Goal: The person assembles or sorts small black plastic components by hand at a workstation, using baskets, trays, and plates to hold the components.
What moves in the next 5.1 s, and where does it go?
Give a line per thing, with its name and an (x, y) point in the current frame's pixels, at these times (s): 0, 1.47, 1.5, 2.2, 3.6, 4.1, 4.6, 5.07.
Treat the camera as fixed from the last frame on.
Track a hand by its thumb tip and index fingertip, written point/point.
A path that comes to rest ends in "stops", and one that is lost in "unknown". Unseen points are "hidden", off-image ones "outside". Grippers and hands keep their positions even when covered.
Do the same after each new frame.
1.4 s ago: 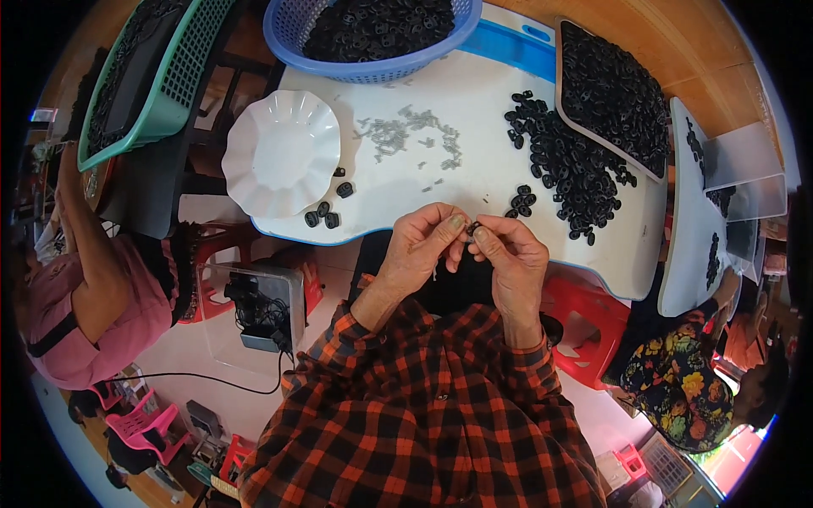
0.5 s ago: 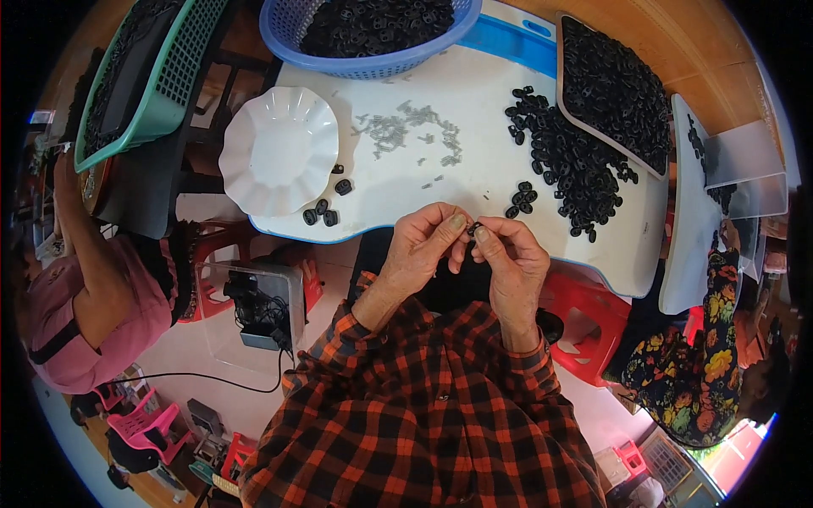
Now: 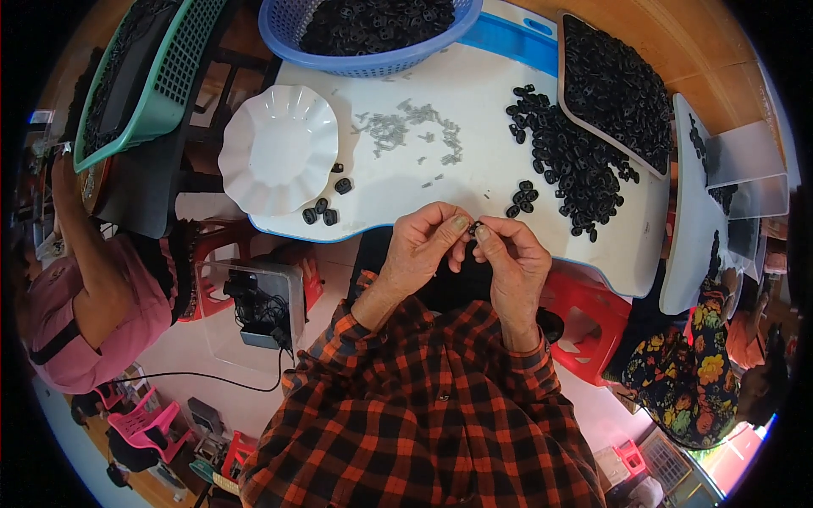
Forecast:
black plastic buckle half: (475, 229) (477, 227) (477, 227) (473, 230) (474, 229) (481, 228) (488, 237) (519, 241)
left hand: (458, 219)/(470, 225) (460, 222)/(467, 225) (461, 223)/(467, 225) (464, 223)/(459, 224) (466, 222)/(459, 224) (468, 222)/(464, 226) (478, 231)/(473, 232) (494, 225)/(493, 218)
right hand: (484, 231)/(483, 221) (487, 232)/(486, 218) (487, 232)/(485, 218) (480, 237)/(480, 224) (479, 235)/(481, 228) (489, 233)/(487, 219) (492, 240)/(490, 233) (518, 244)/(516, 240)

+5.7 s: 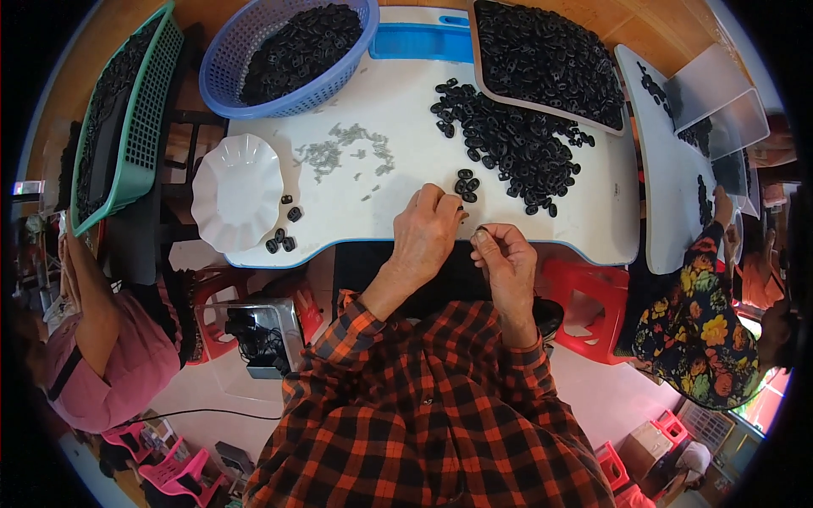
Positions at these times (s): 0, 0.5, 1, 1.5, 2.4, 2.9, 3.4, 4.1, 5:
black plastic buckle half: (476, 229) (483, 226) (472, 228) (466, 234) (467, 236) (460, 244) (457, 242) (448, 242) (438, 246)
black oval plastic piece: (459, 207) (454, 223) (451, 234) (442, 237) (434, 233) (439, 241) (438, 247) (425, 239) (422, 242)
left hand: (459, 214)/(454, 204) (452, 230)/(458, 210) (449, 246)/(454, 220) (441, 250)/(447, 225) (429, 242)/(439, 216) (432, 247)/(441, 231) (436, 258)/(442, 234) (425, 253)/(428, 224) (419, 255)/(427, 227)

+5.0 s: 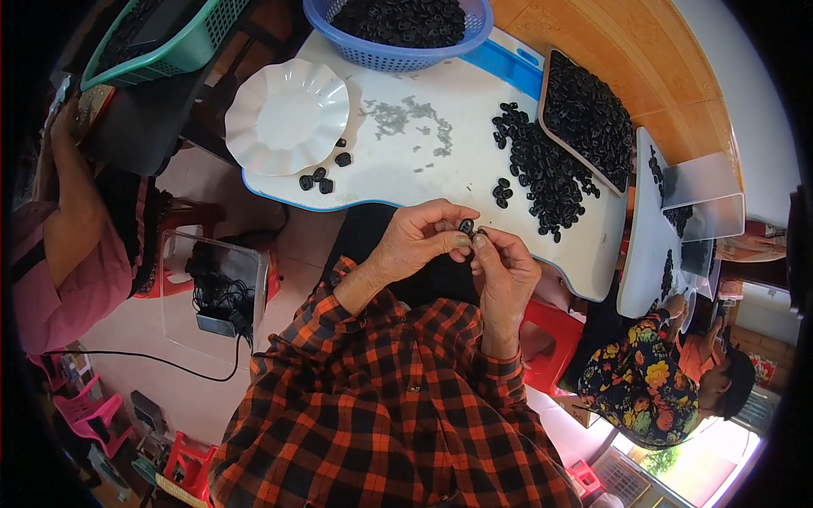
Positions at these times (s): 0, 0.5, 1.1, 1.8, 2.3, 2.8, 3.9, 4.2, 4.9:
black plastic buckle half: (480, 234) (476, 234) (471, 236) (469, 240) (467, 244) (465, 254) (467, 243) (469, 245) (492, 256)
black oval plastic piece: (466, 226) (466, 229) (466, 233) (466, 238) (463, 242) (463, 252) (464, 241) (467, 243) (490, 254)
left hand: (462, 236)/(474, 214) (460, 237)/(470, 220) (462, 243)/(473, 224) (461, 247)/(470, 231) (461, 252)/(473, 235) (459, 260)/(471, 245) (461, 254)/(472, 233) (463, 256)/(474, 235) (485, 266)/(500, 246)
right hand: (482, 240)/(482, 232) (479, 239)/(478, 233) (478, 242)/(476, 234) (477, 243)/(474, 240) (471, 248)/(471, 245) (469, 258)/(471, 256) (477, 247)/(469, 245) (481, 249)/(471, 249) (508, 257)/(495, 258)

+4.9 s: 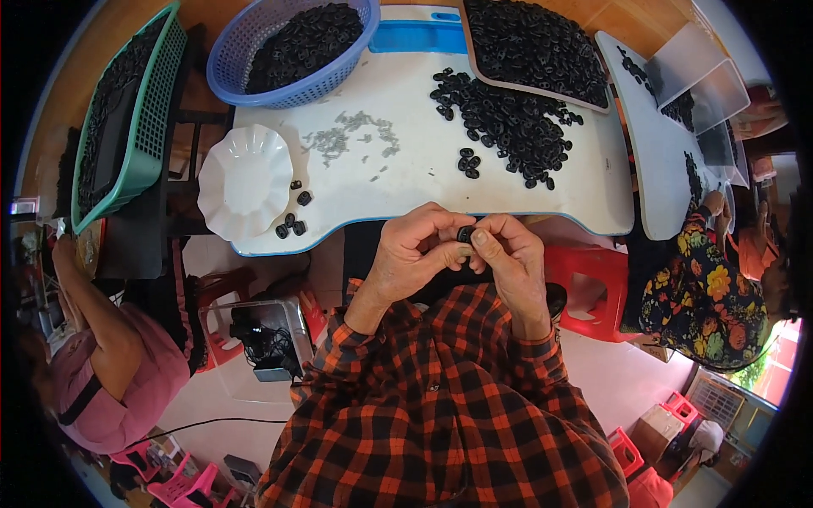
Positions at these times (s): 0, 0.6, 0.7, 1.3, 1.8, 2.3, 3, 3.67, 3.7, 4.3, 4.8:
black plastic buckle half: (467, 235) (484, 240) (487, 241) (496, 237) (482, 230) (404, 165) hidden hidden hidden hidden hidden
black oval plastic piece: (465, 234) (482, 238) (485, 239) (494, 236) (479, 229) (401, 165) hidden hidden hidden hidden hidden
tiny metal spring: (382, 169) (382, 169) (382, 169) (382, 169) (382, 169) (382, 169) (382, 169) (408, 182) (409, 183) (433, 196) (443, 205)
left hand: (464, 248)/(471, 222) (481, 253)/(487, 227) (484, 251)/(490, 230) (492, 252)/(497, 222) (479, 240)/(484, 222) (409, 178)/(407, 156) (363, 177)/(363, 169) (382, 176)/(382, 171) (383, 174)/(383, 169) (428, 203)/(428, 202) (439, 208)/(435, 209)
right hand: (483, 230)/(474, 235) (502, 236)/(494, 245) (507, 237)/(497, 248) (514, 242)/(505, 248) (491, 232)/(490, 241) (473, 224)/(472, 231) (454, 221)/(456, 224) (449, 222)/(452, 223) (449, 222)/(452, 222) (443, 195)/(440, 201) (450, 203)/(445, 210)

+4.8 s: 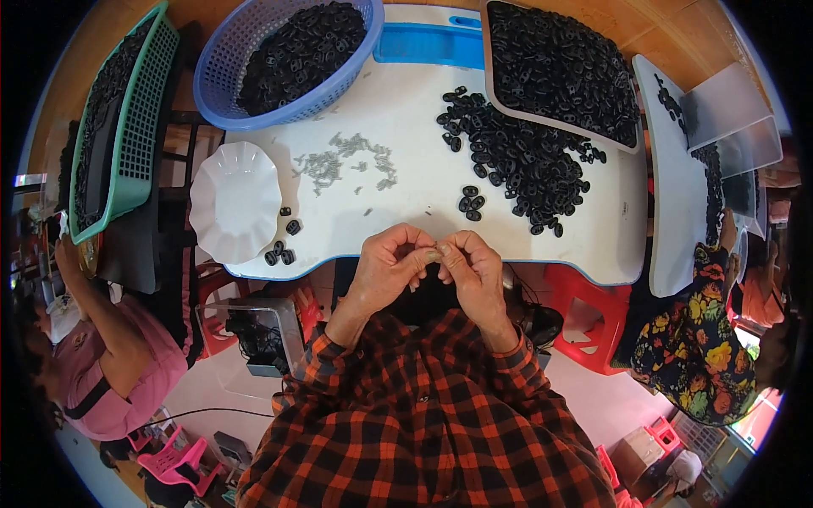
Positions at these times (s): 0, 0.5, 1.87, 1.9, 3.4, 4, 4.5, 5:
black oval plastic piece: hidden hidden hidden hidden hidden (493, 208) (488, 219) (454, 249)
left hand: (433, 249)/(430, 246) (418, 234)/(426, 239) (424, 250)/(435, 248) (425, 251)/(436, 249) (427, 248)/(436, 249) (428, 247)/(438, 250) (430, 246)/(440, 248) (430, 240)/(440, 241)
right hand: (445, 245)/(440, 250) (439, 245)/(439, 248) (444, 254)/(448, 250) (445, 255)/(449, 250) (528, 228)/(526, 216) (499, 219)/(500, 208) (487, 225)/(492, 216) (464, 249)/(454, 248)

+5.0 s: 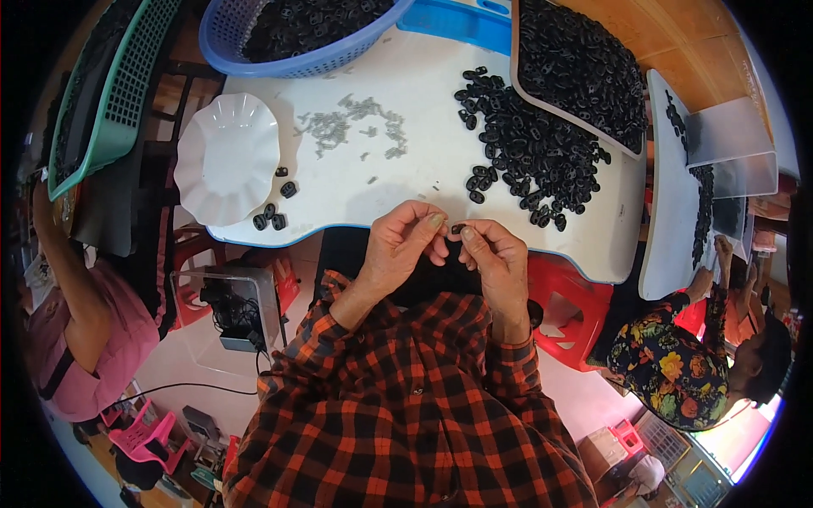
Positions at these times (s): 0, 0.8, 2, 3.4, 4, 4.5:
black oval plastic piece: (459, 229) (433, 227) (446, 231) stops
left hand: (436, 217)/(445, 219) (424, 216)/(429, 213) (423, 220)/(438, 227) stops
right hand: (470, 230)/(458, 228) (443, 234)/(442, 230) (454, 235)/(453, 226) (451, 238)/(452, 230) (458, 235)/(454, 227) (453, 242)/(454, 229)

